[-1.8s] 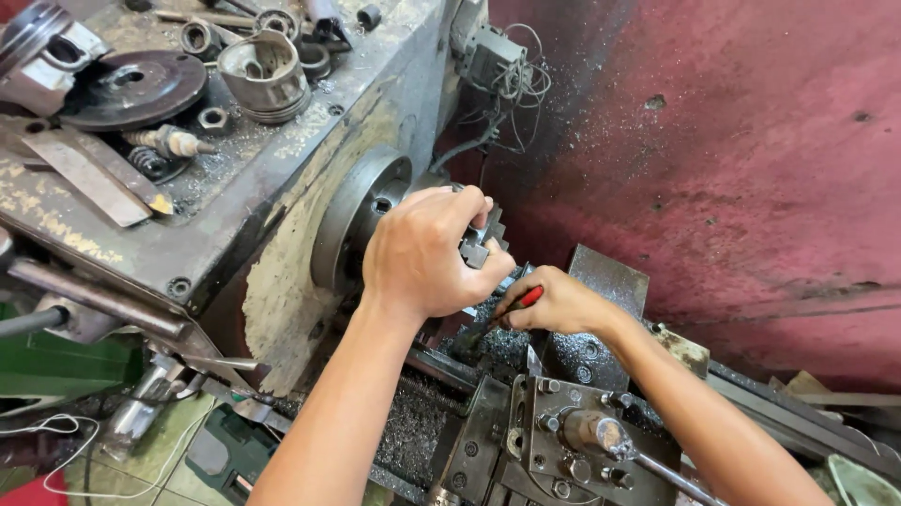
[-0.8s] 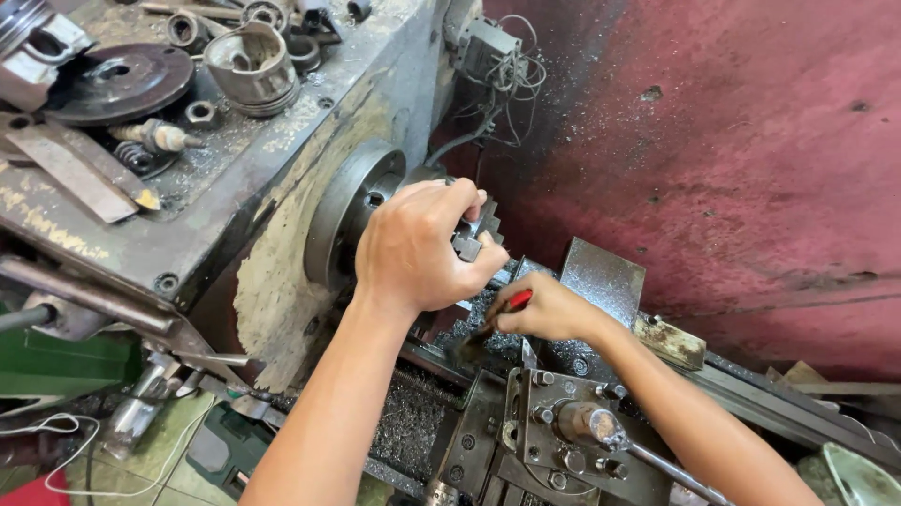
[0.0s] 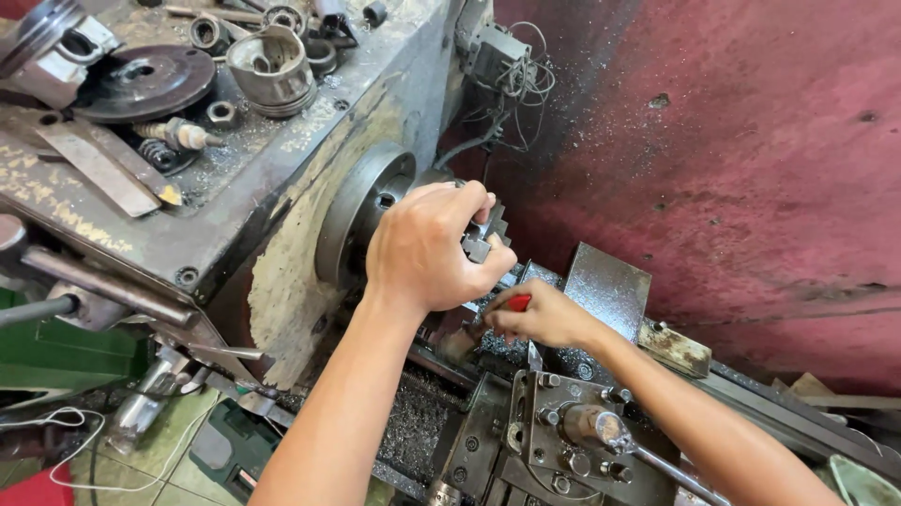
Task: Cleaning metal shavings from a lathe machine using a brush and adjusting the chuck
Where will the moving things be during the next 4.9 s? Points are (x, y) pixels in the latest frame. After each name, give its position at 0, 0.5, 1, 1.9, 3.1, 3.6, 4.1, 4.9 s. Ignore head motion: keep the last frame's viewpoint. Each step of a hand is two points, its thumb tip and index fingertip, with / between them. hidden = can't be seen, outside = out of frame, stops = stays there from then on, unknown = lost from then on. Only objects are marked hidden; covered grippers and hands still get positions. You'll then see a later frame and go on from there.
red-handled paint brush: (484, 323) (483, 304) (480, 305) hidden (525, 329) (537, 338) (538, 340) (517, 331)
right hand: (490, 322)/(484, 319) (486, 314)/(478, 305) (473, 313)/(470, 309) (459, 316)/(458, 317) (532, 327)/(525, 324) (544, 345)/(534, 336) (544, 343)/(536, 334) (519, 338)/(516, 327)

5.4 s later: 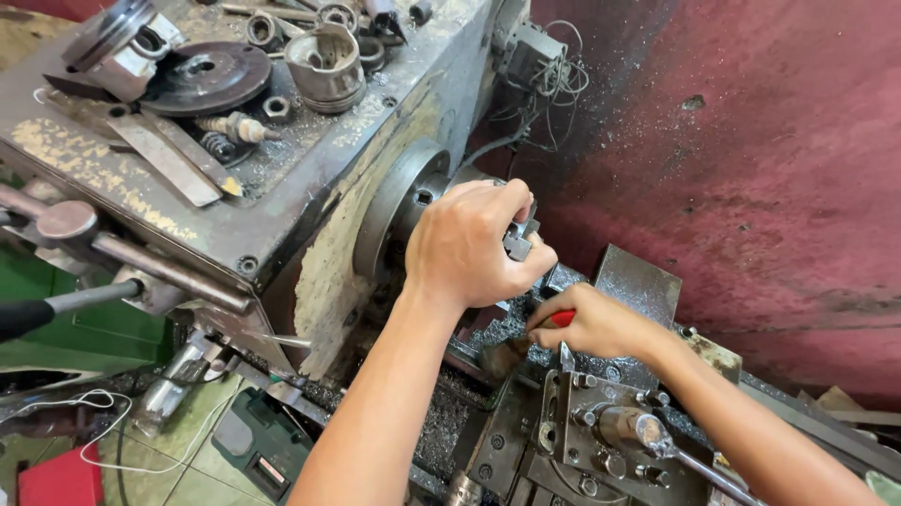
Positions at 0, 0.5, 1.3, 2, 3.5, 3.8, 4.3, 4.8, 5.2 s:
red-handled paint brush: (528, 339) (531, 321) (532, 322) (544, 311) (560, 340) (561, 338) (565, 325) (578, 323) (577, 308)
right hand: (536, 340)/(532, 331) (535, 332)/(524, 319) (539, 335)/(525, 323) (551, 324)/(546, 312) (568, 342)/(557, 338) (566, 337)/(559, 334) (571, 323)/(563, 321) (583, 326)/(573, 320) (581, 319)/(575, 307)

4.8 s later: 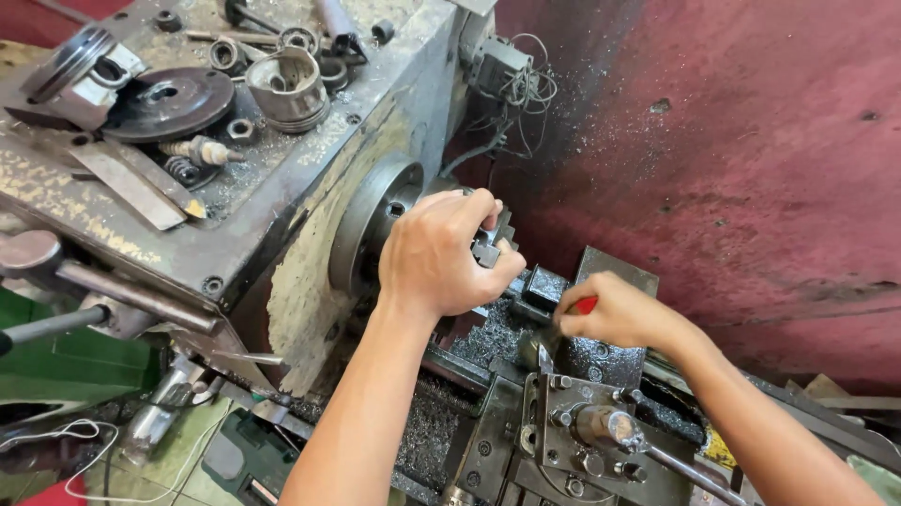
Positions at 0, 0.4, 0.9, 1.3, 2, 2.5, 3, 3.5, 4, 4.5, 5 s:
red-handled paint brush: (559, 326) (555, 311) (554, 295) (529, 283) (530, 292) (532, 297) (523, 295) (534, 282) (536, 282) (538, 278) (524, 249)
right hand: (563, 328)/(554, 322) (559, 321)/(553, 310) (552, 305)/(559, 303) (522, 295)/(535, 291) (531, 306)/(545, 302) (534, 311)/(546, 305) (521, 308)/(518, 299) (526, 290)/(524, 282) (528, 284)/(528, 282) (527, 285)/(523, 282) (513, 255)/(510, 251)

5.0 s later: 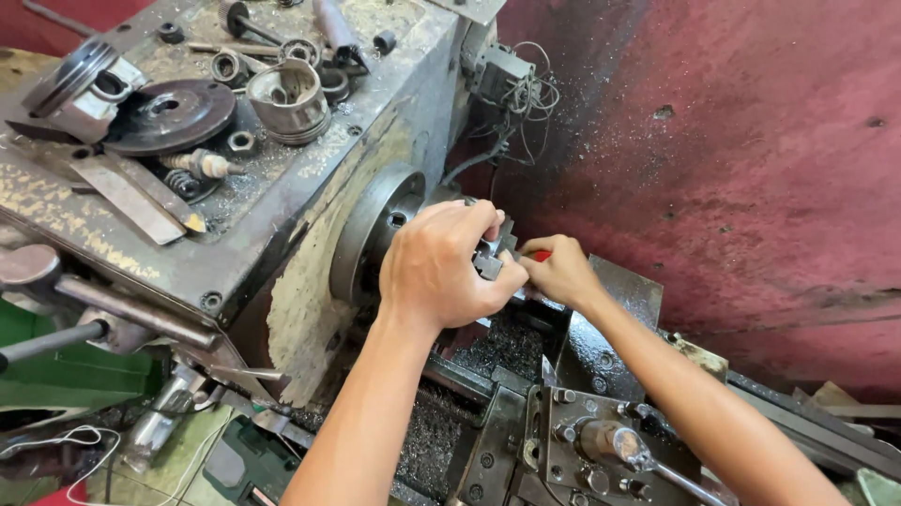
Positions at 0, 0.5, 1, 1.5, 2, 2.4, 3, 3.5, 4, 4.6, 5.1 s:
red-handled paint brush: (528, 257) (525, 255) (537, 272) (536, 279) (542, 310) (547, 310) (566, 308) (556, 310) (541, 332) (529, 310) (539, 333)
right hand: (517, 263)/(514, 258) (514, 262)/(510, 260) (530, 273)/(532, 275) (515, 289)/(528, 293) (545, 319)/(559, 314) (544, 321)/(541, 311) (564, 321)/(558, 306) (557, 317)/(544, 308) (533, 336)/(530, 331) (533, 306)/(525, 312) (550, 326)/(539, 332)

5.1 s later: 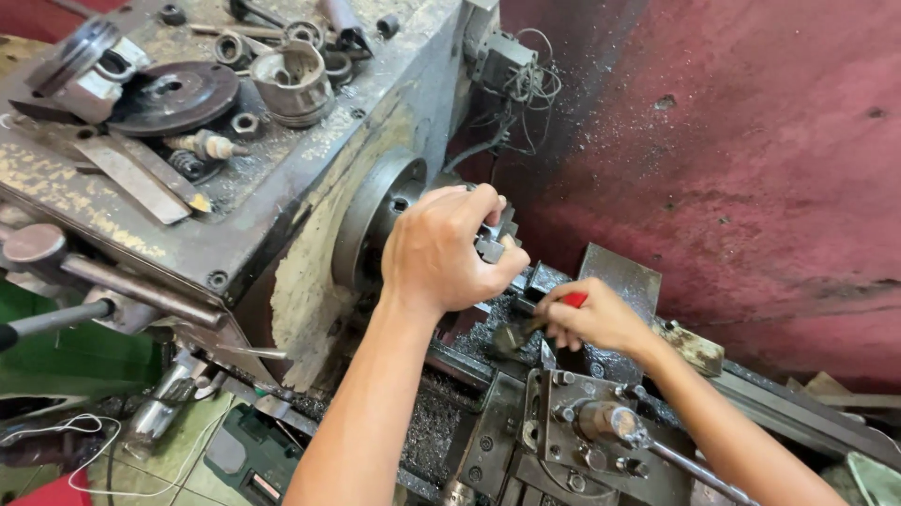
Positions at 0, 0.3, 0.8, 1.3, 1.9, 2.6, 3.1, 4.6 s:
red-handled paint brush: (538, 320) (545, 323) (639, 342) (698, 417) (728, 384) (646, 216) (620, 228) (563, 285)
left hand: (509, 238)/(486, 227) (505, 241)/(485, 230) (501, 243)/(478, 234) (506, 241)/(493, 221) (504, 236)/(495, 250) (485, 298)/(477, 296) (477, 325)/(470, 306) (458, 187)/(496, 130)
right hand: (549, 313)/(538, 319) (550, 321)/(541, 321) (661, 342)/(648, 335) (727, 422)/(704, 410) (760, 400)/(740, 379) (665, 215)/(645, 209) (635, 231)/(612, 226) (569, 291)/(560, 284)

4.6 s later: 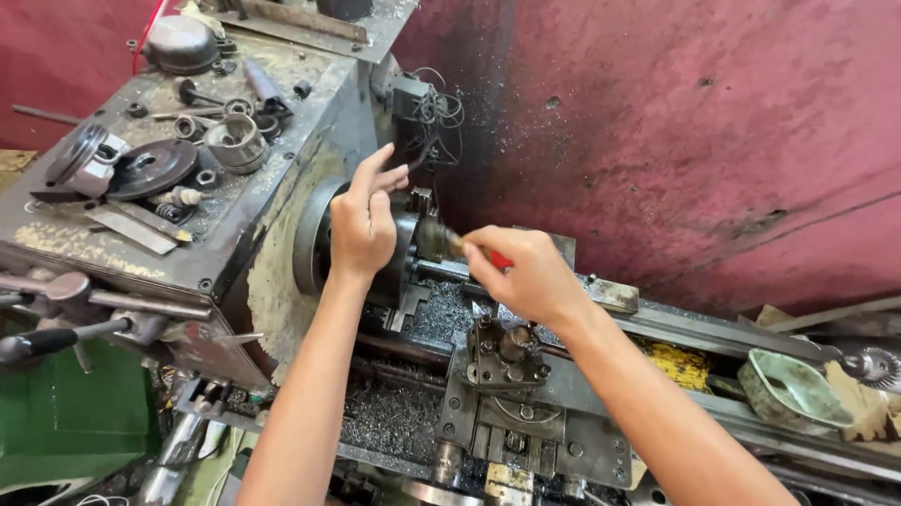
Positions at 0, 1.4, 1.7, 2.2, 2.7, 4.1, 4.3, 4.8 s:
red-handled paint brush: (463, 249) (456, 225) (460, 281) (458, 269) (481, 227) (417, 313) (439, 294) (441, 300)
left hand: (380, 196)/(398, 151) (372, 193)/(391, 160) (365, 197)/(380, 158) (391, 204)/(418, 168) (410, 196)/(428, 190) (402, 198)/(427, 191) stops
right hand: (467, 252)/(462, 249) (465, 250)/(454, 228) (460, 282)/(466, 290) (456, 273)/(466, 283) (486, 233)/(477, 226) (404, 334)/(406, 304) (428, 314)/(430, 281) (432, 325)/(443, 291)

